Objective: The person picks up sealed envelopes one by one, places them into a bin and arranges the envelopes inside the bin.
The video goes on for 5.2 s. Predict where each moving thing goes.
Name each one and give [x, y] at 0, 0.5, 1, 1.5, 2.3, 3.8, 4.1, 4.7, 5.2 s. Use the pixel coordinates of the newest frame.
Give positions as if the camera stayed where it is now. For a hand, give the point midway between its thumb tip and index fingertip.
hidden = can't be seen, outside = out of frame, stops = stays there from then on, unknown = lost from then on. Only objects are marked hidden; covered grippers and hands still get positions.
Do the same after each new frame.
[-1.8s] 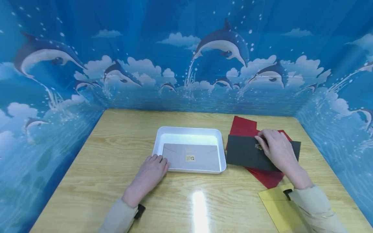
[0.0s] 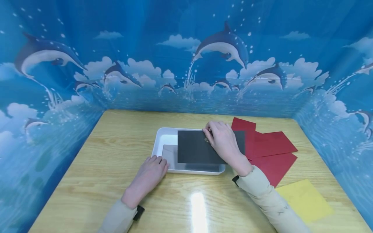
black envelope with gold emblem: [211, 147] [195, 147] [191, 155] [190, 159] stops
yellow envelope: [298, 206] [298, 206] [298, 206] [298, 206] [298, 206] [297, 211] [294, 212] [291, 190] [285, 179]
right hand: [205, 131] [194, 134] [193, 142] [195, 145] [243, 146] [286, 199] [287, 197] [286, 172] [279, 163]

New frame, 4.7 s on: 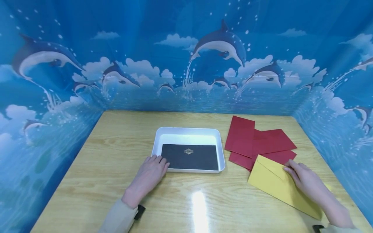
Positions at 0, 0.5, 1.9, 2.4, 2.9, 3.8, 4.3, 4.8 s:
yellow envelope: [290, 186] [284, 176] [249, 157] [227, 147] [203, 145] [191, 154] stops
right hand: [285, 169] [278, 160] [242, 142] [220, 132] [200, 130] [192, 143] [220, 137] [244, 143]

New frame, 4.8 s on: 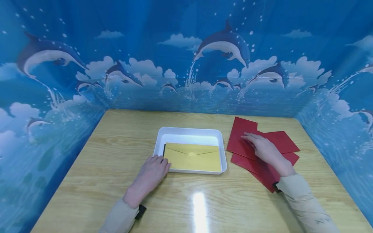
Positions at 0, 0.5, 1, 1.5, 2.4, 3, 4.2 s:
red envelope: [242, 137] [247, 139] [255, 152] [257, 154] [259, 157] [263, 156] [266, 146]
right hand: [247, 144] [249, 152] [249, 163] [253, 146] [253, 151] [256, 144] [257, 129]

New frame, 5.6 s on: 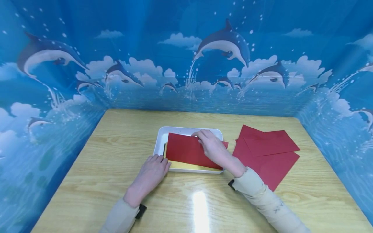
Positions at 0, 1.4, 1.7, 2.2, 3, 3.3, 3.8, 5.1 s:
red envelope: [268, 144] [268, 143] [268, 146] [268, 159] [265, 162] [264, 163] [262, 168] [264, 160]
right hand: [195, 140] [254, 152] [255, 158] [246, 168] [256, 154] [258, 158] [257, 160] [252, 145]

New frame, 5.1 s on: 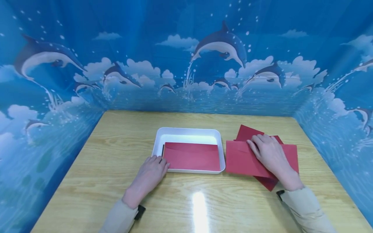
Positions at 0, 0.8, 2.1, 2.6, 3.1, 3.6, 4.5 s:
red envelope: [262, 159] [235, 144] [193, 151] [191, 156] stops
red envelope: [247, 133] [247, 133] [247, 133] [247, 133] [247, 133] [247, 133] [257, 161]
right hand: [250, 145] [224, 129] [193, 140] [202, 145] [233, 141] [247, 152] [245, 154]

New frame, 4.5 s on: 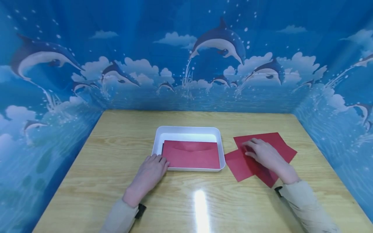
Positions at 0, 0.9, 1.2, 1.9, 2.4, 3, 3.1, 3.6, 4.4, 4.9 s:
red envelope: [255, 159] [255, 165] [255, 162] [262, 152] [247, 142] [202, 140] [197, 142] [192, 153] stops
right hand: [245, 152] [246, 156] [248, 151] [251, 137] [236, 126] [198, 126] [195, 129] [193, 140] [233, 140] [261, 155]

